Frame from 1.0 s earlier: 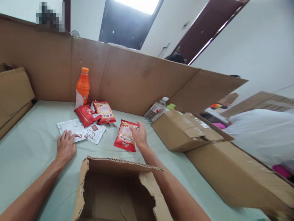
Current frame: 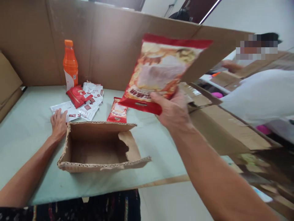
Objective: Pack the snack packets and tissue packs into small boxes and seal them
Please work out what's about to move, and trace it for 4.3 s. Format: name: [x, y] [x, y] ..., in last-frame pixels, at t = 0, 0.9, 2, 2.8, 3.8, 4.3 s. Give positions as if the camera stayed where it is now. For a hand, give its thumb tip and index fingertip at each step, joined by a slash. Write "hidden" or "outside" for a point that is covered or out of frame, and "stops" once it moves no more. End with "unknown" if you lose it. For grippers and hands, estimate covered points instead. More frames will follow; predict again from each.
small cardboard box with torn flaps: [100, 147] [103, 155] [109, 149] [121, 152] [124, 155] hidden
red snack packet: [161, 74] [102, 124] [95, 164] [99, 161] [115, 155] hidden
white Super Meal pouch: [88, 110] [88, 110] [88, 110] [88, 110] [102, 111] hidden
left hand: [69, 121]/[68, 112] [81, 168]/[82, 164] [75, 169]/[75, 173] [95, 179]/[95, 178] [97, 175]/[106, 166] unknown
right hand: [146, 95]/[153, 81] [120, 137]/[115, 131] [116, 160]/[107, 163] [124, 146]/[112, 148] [108, 105]/[109, 106] unknown

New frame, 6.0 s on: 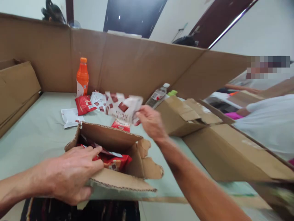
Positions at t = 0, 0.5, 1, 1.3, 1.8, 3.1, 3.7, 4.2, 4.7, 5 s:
small cardboard box with torn flaps: [115, 157] [117, 161] [112, 161] [112, 168] [113, 163] [116, 164] [115, 150] [114, 146] [112, 148] [105, 145]
white Super Meal pouch: [103, 151] [106, 153] [110, 156] [107, 155] [107, 154] [99, 150] [104, 150] [104, 150] hidden hidden
white Super Meal pouch: [123, 108] [142, 148] [147, 138] [111, 136] [113, 144] [99, 141] [108, 143] [108, 143] hidden hidden
left hand: [87, 189]/[101, 173] [90, 180]/[102, 173] [105, 190]/[102, 173] [107, 195]/[99, 175] [106, 195]/[101, 172] [98, 190]/[104, 175] [81, 159]/[88, 143] [82, 157]/[88, 145] [86, 144]/[93, 138] [81, 142]/[91, 136]
right hand: [134, 114]/[136, 113] [167, 137]/[166, 135] [163, 132]/[167, 135] [136, 142]/[134, 140] [130, 145]/[133, 154] [113, 148]/[102, 148] [144, 147]/[132, 144] [133, 152]/[142, 134] [128, 181]/[121, 150] [120, 169]/[111, 144]

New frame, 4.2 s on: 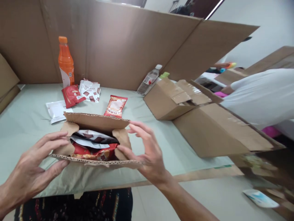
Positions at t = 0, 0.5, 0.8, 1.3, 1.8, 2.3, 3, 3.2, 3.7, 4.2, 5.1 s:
small cardboard box with torn flaps: [96, 142] [95, 144] [88, 140] [171, 145] [202, 127] [195, 131] stops
small cardboard box with barcode: hidden hidden hidden hidden hidden outside outside outside [82, 153] [92, 145] [90, 147]
red snack packet: [116, 107] [116, 107] [116, 107] [116, 107] [116, 107] [112, 109] [92, 107] stops
left hand: [64, 157]/[70, 143] [69, 142]/[77, 134] [64, 139]/[74, 132] [116, 153]/[126, 135] [86, 145]/[90, 133] [81, 146]/[83, 137] outside outside [42, 176]/[62, 181] [52, 165]/[63, 154] [14, 136]/[23, 120]
right hand: [120, 144]/[128, 123] [115, 173]/[108, 143] [108, 161]/[99, 136] [193, 162]/[197, 142] [192, 131]/[204, 123] [113, 108]/[116, 107] [100, 118]/[103, 114] [99, 117]/[102, 114] [101, 111]/[102, 111] [101, 111]/[102, 111] [80, 93]/[75, 92]

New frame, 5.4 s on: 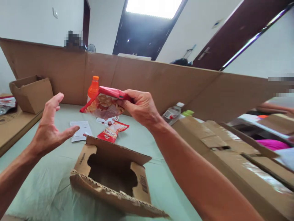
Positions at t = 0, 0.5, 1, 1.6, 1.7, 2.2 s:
red snack packet: [106, 103] [111, 121] [158, 148] [114, 166] [106, 165] [117, 191]
left hand: [79, 128]/[67, 97] [103, 139]/[96, 114] unknown
right hand: [115, 103]/[111, 103] [149, 169]/[113, 109] [151, 158]/[145, 137] [129, 181]/[131, 182] [116, 180]/[121, 179] [127, 168]/[118, 164]

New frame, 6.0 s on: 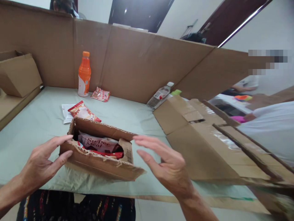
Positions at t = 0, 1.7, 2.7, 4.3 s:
small cardboard box with barcode: [101, 150] [125, 135] [161, 111] [161, 111]
small plain cardboard box: [19, 74] [19, 74] [19, 74] [75, 146]
left hand: [70, 150]/[74, 137] [93, 141]/[103, 128] [120, 166]/[119, 154] [29, 163]/[39, 167]
right hand: [137, 147]/[131, 141] [132, 165]/[129, 147] [125, 133]/[126, 126] unknown

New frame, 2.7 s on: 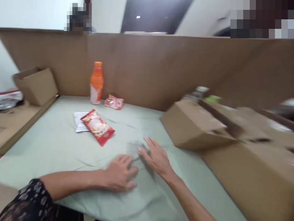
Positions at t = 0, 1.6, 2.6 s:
small plain cardboard box: [37, 86] [79, 168] [83, 166]
red snack packet: [97, 127] [97, 127] [171, 67]
left hand: [134, 190]/[134, 173] [36, 177]/[44, 183] [60, 162]/[66, 164]

